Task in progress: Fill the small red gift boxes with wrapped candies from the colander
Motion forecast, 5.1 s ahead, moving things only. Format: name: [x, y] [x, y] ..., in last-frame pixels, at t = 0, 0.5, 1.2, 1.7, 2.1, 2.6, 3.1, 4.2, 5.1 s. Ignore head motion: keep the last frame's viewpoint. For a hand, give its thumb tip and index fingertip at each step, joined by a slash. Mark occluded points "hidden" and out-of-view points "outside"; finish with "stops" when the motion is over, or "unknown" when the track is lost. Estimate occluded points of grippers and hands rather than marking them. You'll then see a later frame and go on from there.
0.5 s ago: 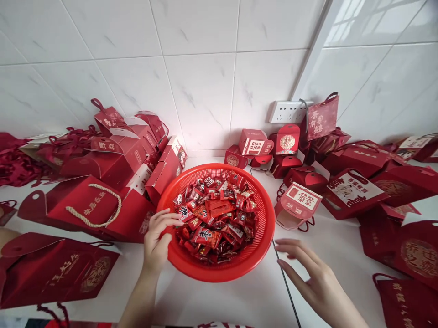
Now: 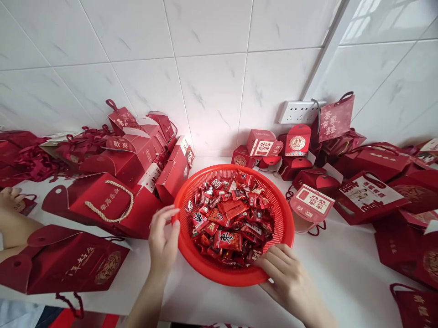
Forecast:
red plastic colander of wrapped candies: [233, 224] [239, 233] [240, 233] [239, 234] [239, 232] [240, 233] [240, 233] [237, 233] [233, 225]
left hand: [177, 222]/[180, 213] [174, 176]/[173, 165] [173, 181]/[169, 162] [176, 180]/[176, 171] [177, 182]/[180, 171] [208, 200]/[210, 190] [208, 204]/[210, 198] [205, 201]/[206, 199] [202, 195]/[200, 195]
right hand: [256, 270]/[256, 269] [266, 282]/[264, 280] [267, 283]/[265, 281] [267, 283]/[264, 280] [270, 286]/[264, 278] [273, 297]/[266, 276] [283, 263]/[276, 257] [293, 265]/[277, 266] [306, 223]/[304, 202]

